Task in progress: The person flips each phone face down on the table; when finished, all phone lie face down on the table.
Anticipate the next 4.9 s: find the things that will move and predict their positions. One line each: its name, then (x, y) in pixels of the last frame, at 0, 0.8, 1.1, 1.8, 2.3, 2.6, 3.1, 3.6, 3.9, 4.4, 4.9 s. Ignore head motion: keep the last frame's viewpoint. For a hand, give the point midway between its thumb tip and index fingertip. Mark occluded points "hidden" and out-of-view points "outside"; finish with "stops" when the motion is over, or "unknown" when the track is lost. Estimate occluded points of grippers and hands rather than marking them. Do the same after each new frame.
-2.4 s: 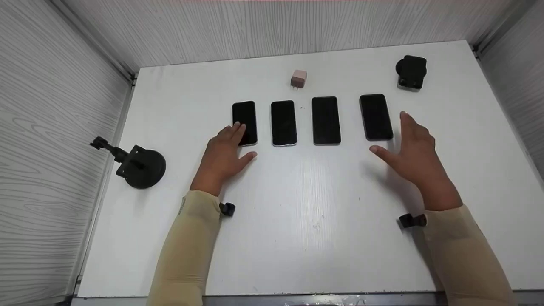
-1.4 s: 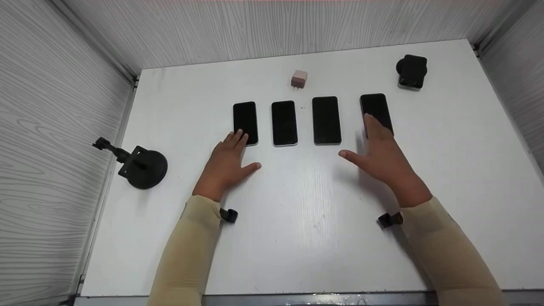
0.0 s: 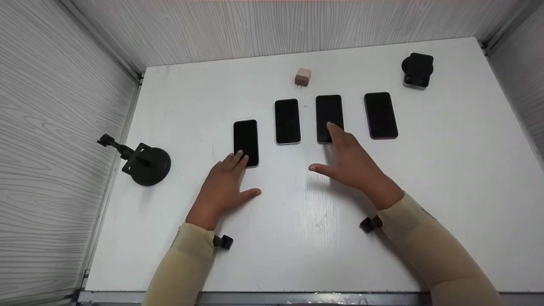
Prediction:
mint green smartphone: (246, 143) (248, 156) (248, 162) (249, 165) (249, 165) (248, 165) (248, 166) (247, 167) (246, 168) (243, 165) (239, 165)
right hand: (315, 142) (293, 150) (282, 153) (265, 155) (258, 155) (256, 155) (252, 156) (252, 156) (252, 154) (248, 149) (240, 153)

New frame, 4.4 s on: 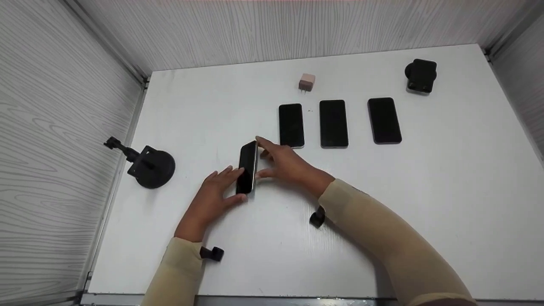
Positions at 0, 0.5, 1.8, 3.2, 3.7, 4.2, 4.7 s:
mint green smartphone: (246, 168) (243, 168) (234, 167) (218, 175) stops
left hand: (241, 179) (238, 177) (222, 174) (204, 185) stops
right hand: (252, 152) (244, 156) (240, 176) (227, 182) (227, 182) (227, 182) (239, 158)

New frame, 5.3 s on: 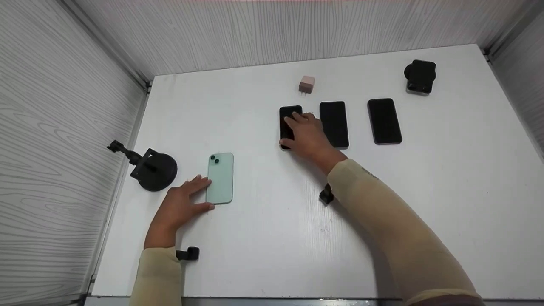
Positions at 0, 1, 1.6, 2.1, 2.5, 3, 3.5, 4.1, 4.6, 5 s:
light blue smartphone: (292, 128) (287, 144) (285, 160) (283, 164) (284, 164) (283, 168) stops
left hand: (207, 189) (207, 189) (208, 189) (208, 189) (221, 183) (264, 182) (271, 180) stops
right hand: (279, 125) (278, 146) (276, 163) (276, 167) (276, 168) (277, 171) (281, 170) (292, 147) stops

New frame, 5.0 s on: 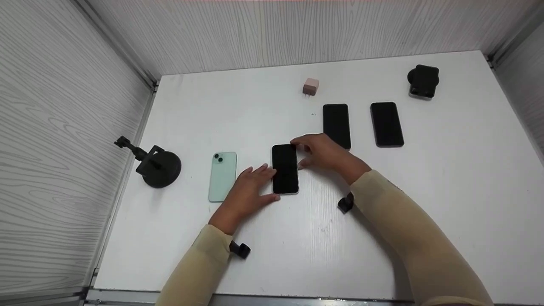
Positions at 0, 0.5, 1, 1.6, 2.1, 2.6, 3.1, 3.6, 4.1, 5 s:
light blue smartphone: (285, 169) (285, 170) (282, 166) (276, 165) (271, 166) (271, 169) (272, 171) stops
left hand: (274, 178) (274, 179) (275, 178) (272, 172) (262, 171) (258, 174) (259, 179) (258, 181) (258, 183) (258, 186)
right hand: (291, 150) (291, 151) (286, 144) (274, 155) (272, 170) (275, 173) (279, 175) (279, 177) (279, 178) (298, 148)

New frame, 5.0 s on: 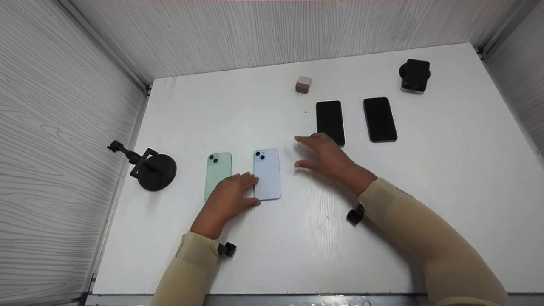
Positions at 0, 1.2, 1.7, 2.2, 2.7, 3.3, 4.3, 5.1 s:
pale lavender smartphone: (330, 123) (330, 124) (329, 131) (327, 143) (326, 153) (327, 161) stops
left hand: (254, 186) (254, 186) (254, 186) (254, 185) (265, 179) (310, 175) (321, 173) (321, 173)
right hand: (292, 147) (327, 108) (327, 114) (326, 125) (324, 134) (325, 141) (333, 146) (335, 145)

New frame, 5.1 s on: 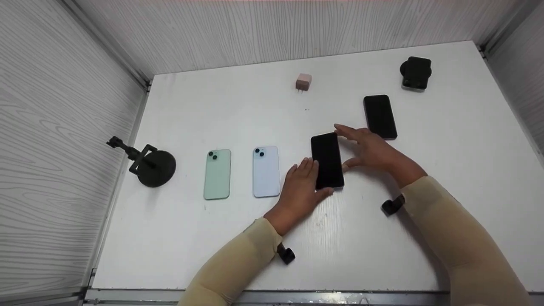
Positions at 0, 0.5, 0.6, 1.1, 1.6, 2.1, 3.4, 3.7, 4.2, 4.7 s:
pale lavender smartphone: (327, 161) (328, 159) (329, 158) (329, 158) (329, 161) (329, 168) (325, 173) stops
left hand: (321, 171) (322, 170) (323, 171) (329, 169) (327, 170) (323, 176) (313, 182) (312, 182) unknown
right hand: (335, 143) (334, 142) (335, 142) (334, 148) (328, 159) (328, 171) (332, 187) stops

